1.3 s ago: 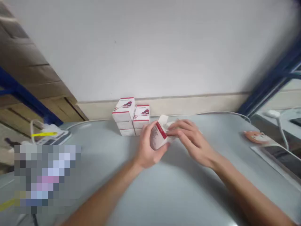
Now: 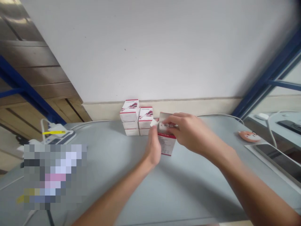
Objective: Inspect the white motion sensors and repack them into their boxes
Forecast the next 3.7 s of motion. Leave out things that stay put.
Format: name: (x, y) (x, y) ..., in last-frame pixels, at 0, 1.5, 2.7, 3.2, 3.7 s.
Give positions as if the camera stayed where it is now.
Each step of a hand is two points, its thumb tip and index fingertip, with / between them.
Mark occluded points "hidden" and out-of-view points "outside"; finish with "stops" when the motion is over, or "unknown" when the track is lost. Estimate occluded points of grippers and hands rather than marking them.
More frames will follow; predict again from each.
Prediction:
left hand: (153, 124)/(163, 118) (168, 130)/(169, 126) (166, 132)/(167, 131) (164, 131)/(163, 123) (162, 133)/(166, 129)
right hand: (172, 127)/(164, 126) (197, 126)/(196, 125) (177, 135)/(172, 129) (175, 139)/(179, 125) (180, 135)/(175, 131)

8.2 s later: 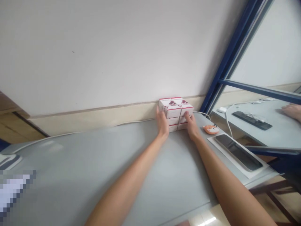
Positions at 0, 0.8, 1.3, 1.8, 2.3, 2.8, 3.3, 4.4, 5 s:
white and red sensor box: (169, 107) (162, 106) (138, 136) (131, 146) (129, 150) (128, 148) (126, 149) stops
white plastic mounting bracket: hidden hidden hidden hidden hidden hidden hidden (139, 127) (144, 135)
left hand: (162, 109)/(158, 103) (161, 109)/(156, 102) (121, 136)/(135, 140) (138, 166)/(130, 135) (134, 158)/(131, 145) (129, 158)/(129, 149) (127, 155)/(123, 134) (126, 153)/(124, 133) (128, 152)/(123, 132)
right hand: (187, 111)/(183, 108) (190, 112)/(197, 106) (146, 133)/(147, 126) (126, 153)/(127, 135) (135, 146)/(128, 136) (142, 130)/(136, 128) (146, 134)/(136, 134) (146, 126)/(144, 123) (152, 139)/(154, 137)

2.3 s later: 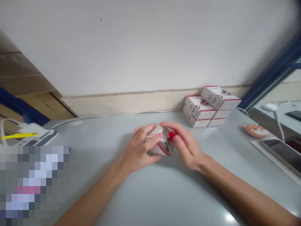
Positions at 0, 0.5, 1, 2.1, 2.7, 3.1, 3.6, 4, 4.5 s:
white and red sensor box: (160, 141) (160, 138) (158, 139) (157, 138) (156, 138) (155, 139) (154, 135) (155, 134) (160, 140)
white plastic mounting bracket: hidden hidden hidden (181, 115) (180, 123) (179, 129) (178, 137) stops
small white ball-joint mount: hidden hidden hidden hidden hidden hidden (182, 118) (183, 127) hidden
left hand: (162, 149)/(164, 135) (157, 148)/(163, 141) (155, 146)/(158, 122) (155, 143)/(159, 121) (156, 143)/(157, 120) (158, 144)/(157, 118) (156, 141)/(153, 115) (156, 141)/(152, 115) (157, 144)/(166, 126)
right hand: (170, 138)/(161, 125) (181, 120)/(169, 117) (179, 125)/(167, 124) (185, 115)/(182, 112) (179, 131)/(180, 129) (167, 147)/(160, 139) (184, 117)/(179, 117) (182, 130)/(180, 128) (173, 138)/(170, 138)

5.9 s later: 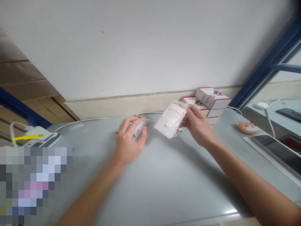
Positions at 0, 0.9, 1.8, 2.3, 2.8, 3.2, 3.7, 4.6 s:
white motion sensor: (169, 122) (165, 140) (156, 141) (159, 144) (159, 140) (158, 142) (170, 154) (162, 149)
clear plastic bag: (172, 118) (172, 115) (167, 124) stops
left hand: (145, 128)/(146, 120) (170, 148)/(168, 141) (151, 141)/(166, 136) (153, 144)/(166, 142) (153, 136)/(168, 141) (150, 134)/(166, 141) (162, 146)/(178, 155) (156, 142)/(166, 150)
right hand: (186, 106)/(181, 111) (181, 107)/(177, 113) (174, 117)/(169, 115) (169, 121)/(163, 123) (166, 123)/(162, 127) (165, 120)/(168, 130) (212, 91)/(212, 98) (237, 84)/(227, 90)

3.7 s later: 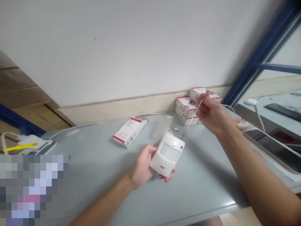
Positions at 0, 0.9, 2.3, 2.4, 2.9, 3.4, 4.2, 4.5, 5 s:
white motion sensor: (167, 154) (159, 150) (160, 152) (160, 152) (156, 147) (146, 138) (152, 144) (152, 144) (153, 142)
clear plastic bag: (163, 127) (163, 127) (163, 127) (163, 127) (163, 127) (163, 127) (163, 127) (160, 122) (155, 121)
left hand: (158, 147)/(174, 155) (153, 144)/(163, 151) (153, 145)/(165, 150) (153, 144)/(164, 150) (149, 141)/(162, 144) (139, 134)/(152, 134) (146, 138)/(158, 140) (147, 139)/(158, 142) (148, 139)/(151, 130)
right hand: (202, 92)/(203, 98) (226, 84)/(217, 90) (199, 97)/(199, 96) (196, 99)/(195, 98) (174, 113)/(172, 116) (164, 129)/(161, 116) (167, 132)/(166, 126) (170, 125)/(171, 126) (165, 128)/(166, 128)

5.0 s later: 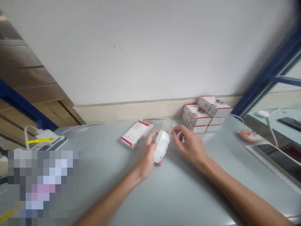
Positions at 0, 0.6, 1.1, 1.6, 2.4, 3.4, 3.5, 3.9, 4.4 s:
white motion sensor: (161, 146) (158, 143) (160, 143) (163, 136) (165, 137) (167, 141) (167, 141) (167, 141) (164, 141)
clear plastic bag: (168, 127) (167, 125) (168, 125) (169, 130) (167, 136) (170, 141) (169, 140) (169, 142) (166, 141)
left hand: (157, 143)/(159, 134) (154, 139)/(157, 132) (159, 137)/(159, 135) (162, 143)/(159, 127) (164, 146)/(163, 134) (169, 152)/(167, 139) (169, 153)/(167, 140) (170, 156)/(167, 138) (170, 152)/(164, 136)
right hand: (174, 134)/(174, 134) (170, 140)/(168, 141) (169, 134)/(170, 136) (168, 139)/(168, 136) (170, 144)/(170, 143) (169, 146)/(173, 141) (168, 146)/(173, 143) (168, 149)/(175, 146) (167, 148)/(173, 146)

